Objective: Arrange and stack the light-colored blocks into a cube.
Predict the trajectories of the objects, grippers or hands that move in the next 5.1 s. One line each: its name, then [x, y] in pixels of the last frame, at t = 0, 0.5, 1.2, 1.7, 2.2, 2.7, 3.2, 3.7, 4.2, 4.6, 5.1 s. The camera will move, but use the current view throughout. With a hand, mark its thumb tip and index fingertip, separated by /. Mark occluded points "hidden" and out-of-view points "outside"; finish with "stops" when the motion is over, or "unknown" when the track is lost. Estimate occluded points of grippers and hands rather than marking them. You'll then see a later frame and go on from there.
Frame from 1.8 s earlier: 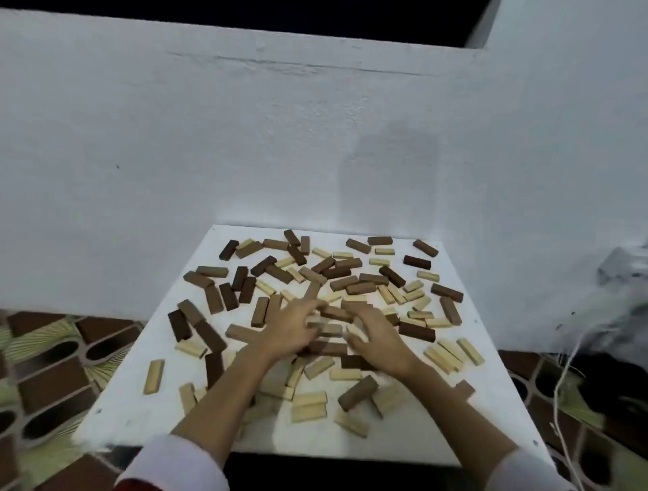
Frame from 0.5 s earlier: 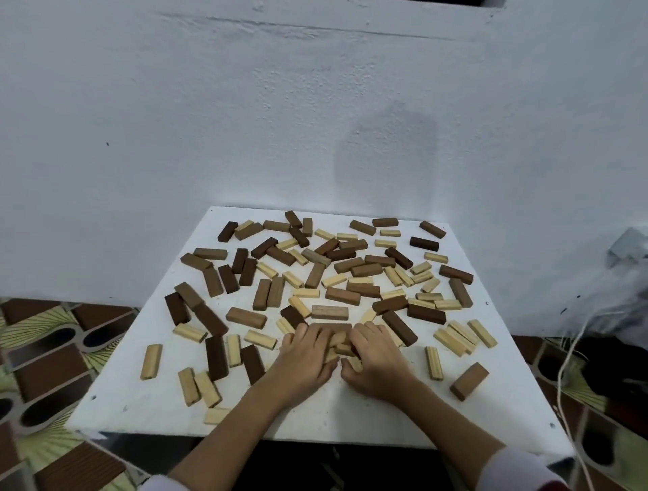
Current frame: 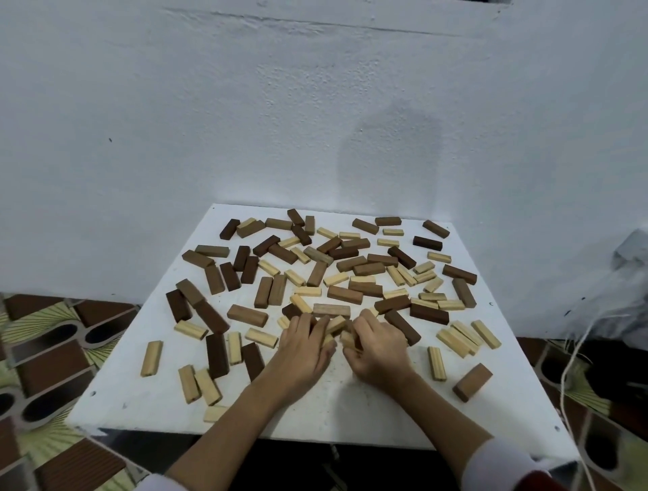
handful of mixed wooden blocks: [338, 330] [336, 249] [324, 253] hidden hidden hidden hidden hidden hidden hidden hidden
handful of mixed wooden blocks: hidden hidden [213, 362] [211, 363] [231, 346] [229, 346] [233, 344] [238, 338] [247, 319] [292, 245] [323, 247]
handful of mixed wooden blocks: hidden hidden [270, 346] [272, 352] [284, 357] [287, 356] [291, 355] [288, 351] [303, 331] [336, 236] [346, 241]
left hand: [335, 335]/[333, 312] [331, 255]/[323, 237] [242, 298]/[233, 274] [213, 330]/[211, 317] [259, 342]/[242, 317] [254, 338]/[241, 333] [253, 332]/[234, 336] [257, 330]/[240, 333] [264, 312]/[249, 314] [299, 235]/[287, 237] [329, 246]/[329, 237]
right hand: [345, 337]/[350, 330] [350, 244]/[358, 241] [260, 338]/[269, 316] [255, 360]/[258, 339] [257, 375]/[272, 341] [261, 377]/[283, 345] [264, 367]/[285, 356] [269, 360]/[286, 350] [292, 333]/[297, 324] [333, 235]/[342, 232] [350, 245]/[349, 237]

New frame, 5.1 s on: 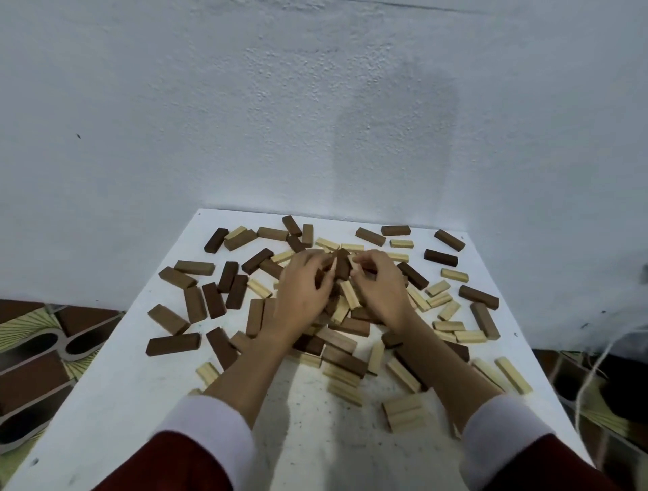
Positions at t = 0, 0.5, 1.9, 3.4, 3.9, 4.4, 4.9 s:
handful of mixed wooden blocks: [322, 271] [322, 285] hidden hidden hidden hidden hidden
bunch of light and brown blocks: [342, 370] [349, 376] [358, 366] [368, 364] [365, 366] [350, 286] [354, 290]
left hand: [330, 269]/[329, 257] [369, 411]/[357, 341] [349, 405]/[360, 331] [344, 350]/[369, 330] [348, 371]/[360, 340] [331, 291]/[343, 261] [339, 286]/[346, 263]
right hand: [354, 267]/[353, 258] [399, 391]/[384, 365] [369, 404]/[353, 333] [353, 381]/[362, 330] [355, 384]/[360, 336] [337, 304]/[342, 259] [365, 290]/[373, 258]

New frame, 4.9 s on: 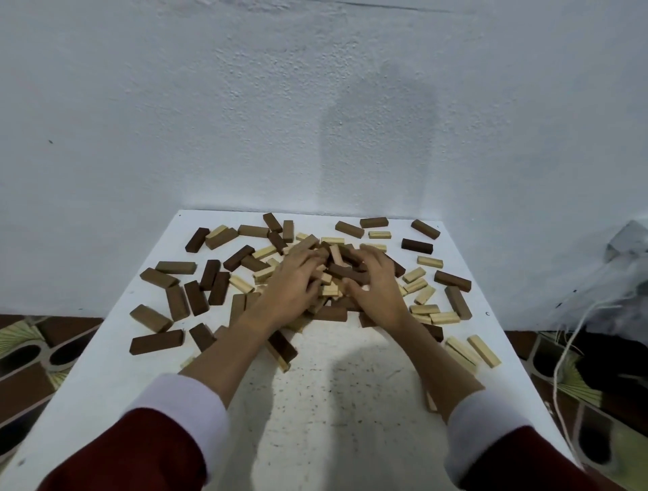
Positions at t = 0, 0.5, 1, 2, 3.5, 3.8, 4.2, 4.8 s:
bunch of light wooden blocks: [467, 352] [457, 357] [434, 370] [407, 393] [299, 252] [278, 272] [278, 272] hidden
brown wooden block: [483, 430] [483, 430] [483, 430] [489, 361] [353, 255] hidden hidden hidden
handful of light wooden blocks: hidden hidden hidden hidden [427, 305] [421, 309] [422, 305] [418, 322]
handful of light wooden blocks: hidden hidden hidden hidden hidden [391, 288] [396, 289] [395, 303]
left hand: [319, 277]/[325, 255] [417, 365]/[439, 336] [422, 379]/[423, 351] [415, 422]/[414, 357] [312, 264]/[306, 228] [385, 299]/[389, 270] [387, 306]/[394, 276] [382, 321]/[396, 293]
right hand: [344, 279]/[351, 249] [448, 349]/[464, 333] [427, 365]/[435, 333] [477, 368]/[469, 349] [355, 262]/[356, 257] [439, 288]/[434, 279] [397, 309]/[406, 278] [394, 332]/[406, 301]

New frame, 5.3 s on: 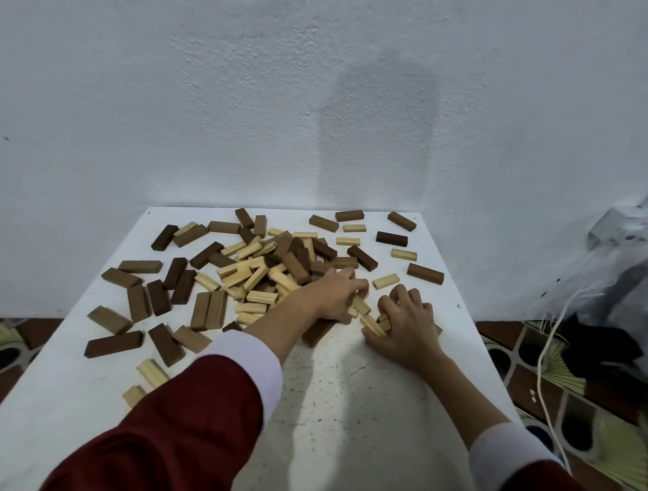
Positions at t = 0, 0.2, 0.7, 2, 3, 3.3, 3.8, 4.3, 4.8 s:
handful of light wooden blocks: [380, 323] [379, 324] [375, 322] [267, 265] [198, 287] [198, 287] hidden hidden hidden
handful of light wooden blocks: [358, 302] [357, 303] [359, 303] [262, 248] [219, 263] [219, 263] hidden hidden hidden
handful of brown wooden blocks: hidden hidden hidden [123, 317] [116, 318] [114, 318] [134, 336] [136, 345] [136, 339]
handful of mixed wooden blocks: hidden hidden hidden hidden [164, 371] [164, 371] [177, 368] [178, 370] [183, 365]
left hand: [350, 317]/[361, 299] [355, 312]/[361, 303] [361, 309]/[364, 305] [274, 252]/[273, 243] [176, 290]/[176, 268] [143, 311]/[131, 296] [130, 324]/[152, 317] [142, 362]/[160, 310] [142, 363]/[156, 297]
right hand: [363, 326]/[381, 311] [362, 325]/[382, 314] [360, 324]/[379, 315] [275, 267]/[293, 260] [230, 283]/[233, 269] [109, 404]/[149, 334] [176, 379]/[171, 357] [172, 385]/[164, 352] [167, 379]/[177, 333]

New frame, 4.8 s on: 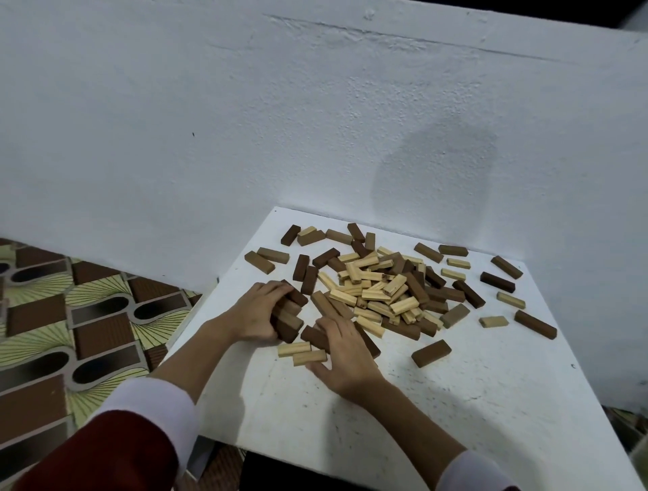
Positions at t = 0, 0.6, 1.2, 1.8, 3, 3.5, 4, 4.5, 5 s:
handful of brown wooden blocks: [288, 315] [283, 316] [281, 308] [303, 296] [363, 275] stops
handful of mixed wooden blocks: [309, 348] [305, 352] [306, 354] [319, 332] [375, 311] [369, 318] hidden hidden hidden
pair of brown wooden blocks: [266, 259] [266, 259] [266, 259] [266, 259] [266, 259] [266, 259] [269, 257] [299, 268] [307, 284]
left hand: [282, 337]/[291, 284] [285, 342]/[281, 295] [293, 332]/[275, 292] [311, 312]/[291, 280] [337, 263]/[318, 245] [347, 306]/[331, 282] [289, 265]/[273, 259] [318, 266]/[312, 255] [300, 241]/[297, 228]
right hand: [303, 356]/[313, 319] [296, 369]/[301, 328] [292, 368]/[307, 348] [316, 345]/[306, 317] [369, 309]/[373, 279] [383, 352]/[378, 343] [368, 290]/[358, 284] [393, 254]/[389, 248] [365, 235]/[356, 232]

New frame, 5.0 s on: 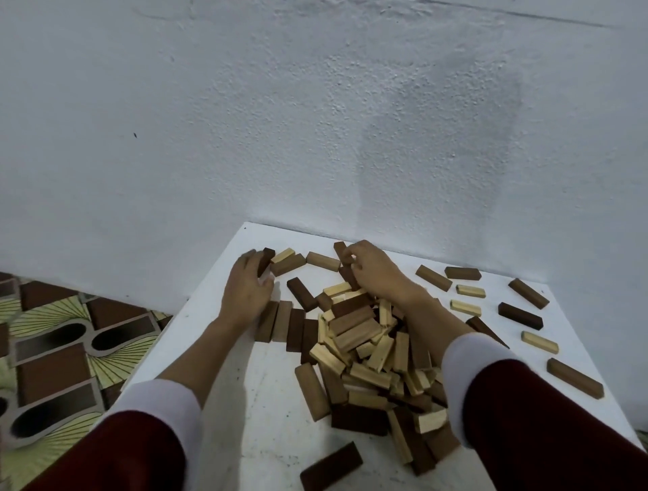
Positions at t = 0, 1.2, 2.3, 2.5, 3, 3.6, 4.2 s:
cluster of dark, light and brown blocks: [279, 261] [302, 286] stops
brown wooden block: [463, 273] [462, 274] [454, 273] [448, 282] [453, 296] stops
brown wooden block: [529, 293] [529, 293] [529, 293] [529, 293] [521, 285] [484, 324] [494, 335]
brown wooden block: [575, 378] [575, 378] [575, 378] [575, 378] [575, 378] [575, 378] [512, 371]
left hand: [271, 273]/[269, 255] [371, 281]/[371, 266] [420, 299]/[420, 279] [420, 297]/[419, 279] [418, 295]/[421, 279] [421, 306]/[423, 285] [358, 341]/[371, 324]
right hand: [354, 263]/[343, 258] [467, 287]/[450, 276] [462, 283]/[450, 264] [463, 292]/[445, 271] [519, 297]/[513, 279] [498, 338]/[477, 317] [519, 389]/[510, 361]

